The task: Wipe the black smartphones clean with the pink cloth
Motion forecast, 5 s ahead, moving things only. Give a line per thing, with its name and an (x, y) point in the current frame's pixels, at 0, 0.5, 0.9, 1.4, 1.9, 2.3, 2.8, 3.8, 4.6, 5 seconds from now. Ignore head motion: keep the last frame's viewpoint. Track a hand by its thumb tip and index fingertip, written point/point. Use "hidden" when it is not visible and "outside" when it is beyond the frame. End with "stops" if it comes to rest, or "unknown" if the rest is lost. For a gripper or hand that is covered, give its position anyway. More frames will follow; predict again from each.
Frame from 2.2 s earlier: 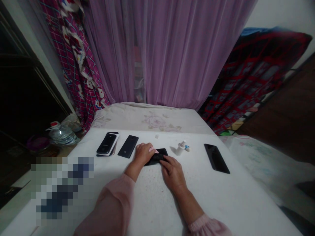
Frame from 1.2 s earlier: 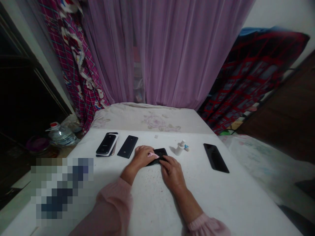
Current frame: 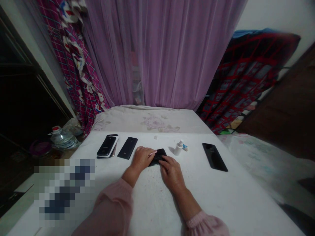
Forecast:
left hand: (155, 153)/(157, 153) (153, 156)/(155, 156) (153, 153)/(154, 154) (153, 155)/(155, 156) (153, 154)/(153, 155) (152, 152)/(153, 152) (152, 158)/(152, 158) (152, 155)/(153, 154) stops

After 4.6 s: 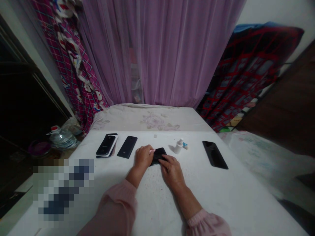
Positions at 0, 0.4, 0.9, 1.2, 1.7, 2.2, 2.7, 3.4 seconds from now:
pink cloth: (152, 151) (150, 152) (148, 157) (147, 154) (146, 154) (146, 157) (147, 152) (147, 157)
left hand: (153, 150)/(153, 151) (151, 152)/(152, 152) (149, 156)/(150, 155) (148, 154)/(149, 153) (148, 153)/(149, 153) (150, 157)/(150, 158) (149, 151)/(149, 151) (152, 158)/(151, 159)

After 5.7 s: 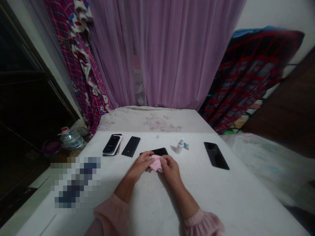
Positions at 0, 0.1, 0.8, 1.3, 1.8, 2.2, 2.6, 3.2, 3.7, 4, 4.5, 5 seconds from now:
pink cloth: (156, 163) (154, 162) (151, 158) (149, 156) (150, 159) (150, 158) (152, 157) (155, 156) (155, 151) (154, 150) (155, 157) (157, 154)
left hand: (156, 158)/(153, 155) (155, 158)/(152, 155) (145, 154)/(144, 154) (150, 152)/(148, 154) (146, 156)/(145, 153) (145, 154)/(150, 150) (146, 158)/(152, 156) (153, 158)/(157, 157) (153, 151)/(155, 152) (153, 151)/(155, 151) (154, 157)/(156, 157) (156, 154)/(157, 155)
right hand: (161, 158)/(160, 160) (160, 157)/(159, 158) (156, 156)/(156, 157) (153, 160)/(148, 161) (154, 156)/(152, 158) (156, 153)/(153, 153) (161, 154)/(158, 152) (165, 156)/(163, 150) (164, 157)/(162, 151) (164, 156)/(164, 149) (158, 157)/(161, 148) (161, 161)/(163, 151)

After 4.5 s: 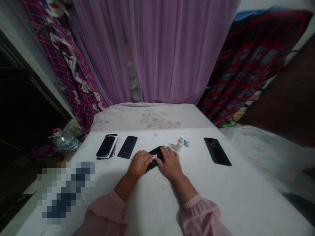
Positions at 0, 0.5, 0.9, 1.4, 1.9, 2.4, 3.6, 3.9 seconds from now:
pink cloth: (154, 157) (156, 154) (155, 149) (153, 156) (153, 149) (152, 159) stops
left hand: (152, 157)/(155, 157) (154, 154)/(156, 155) (153, 151)/(155, 151) (152, 156)/(154, 157) (151, 150)/(153, 150) (150, 159)/(152, 161) stops

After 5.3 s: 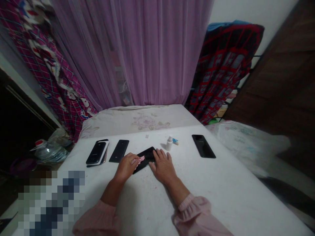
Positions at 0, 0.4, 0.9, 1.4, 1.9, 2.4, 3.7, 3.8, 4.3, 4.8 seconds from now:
pink cloth: (140, 159) (139, 154) (139, 160) (137, 157) (137, 156) (134, 162) (139, 160) (139, 160) (140, 153) (144, 158)
left hand: (139, 159)/(141, 161) (138, 155)/(139, 156) (137, 161)/(139, 162) (136, 157)/(138, 159) (135, 157)/(137, 158) (131, 162)/(134, 165) (137, 159)/(139, 161) (137, 159)/(138, 161) (139, 154)/(140, 155) (142, 158)/(146, 158)

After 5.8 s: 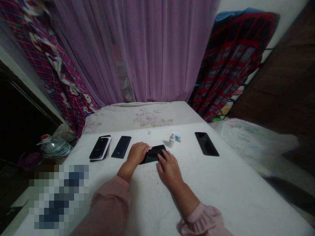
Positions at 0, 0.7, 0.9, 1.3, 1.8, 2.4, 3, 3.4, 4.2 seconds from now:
pink cloth: (149, 149) (152, 148) (152, 147) (152, 153) (141, 151) (140, 147) (145, 150) (145, 145) (148, 151)
left hand: (149, 148)/(150, 149) (153, 147)/(153, 149) (153, 146)/(154, 147) (151, 153)/(153, 154) (140, 150)/(142, 151) (140, 147)/(142, 147) (145, 151)/(148, 152) (145, 145)/(146, 145) (149, 150)/(151, 150)
right hand: (159, 164)/(158, 154) (159, 164)/(158, 154) (159, 164)/(157, 154) (159, 164)/(157, 154) (159, 163)/(156, 154) (157, 163)/(156, 149) (155, 169)/(160, 156) (152, 171)/(157, 158) (152, 170)/(158, 157)

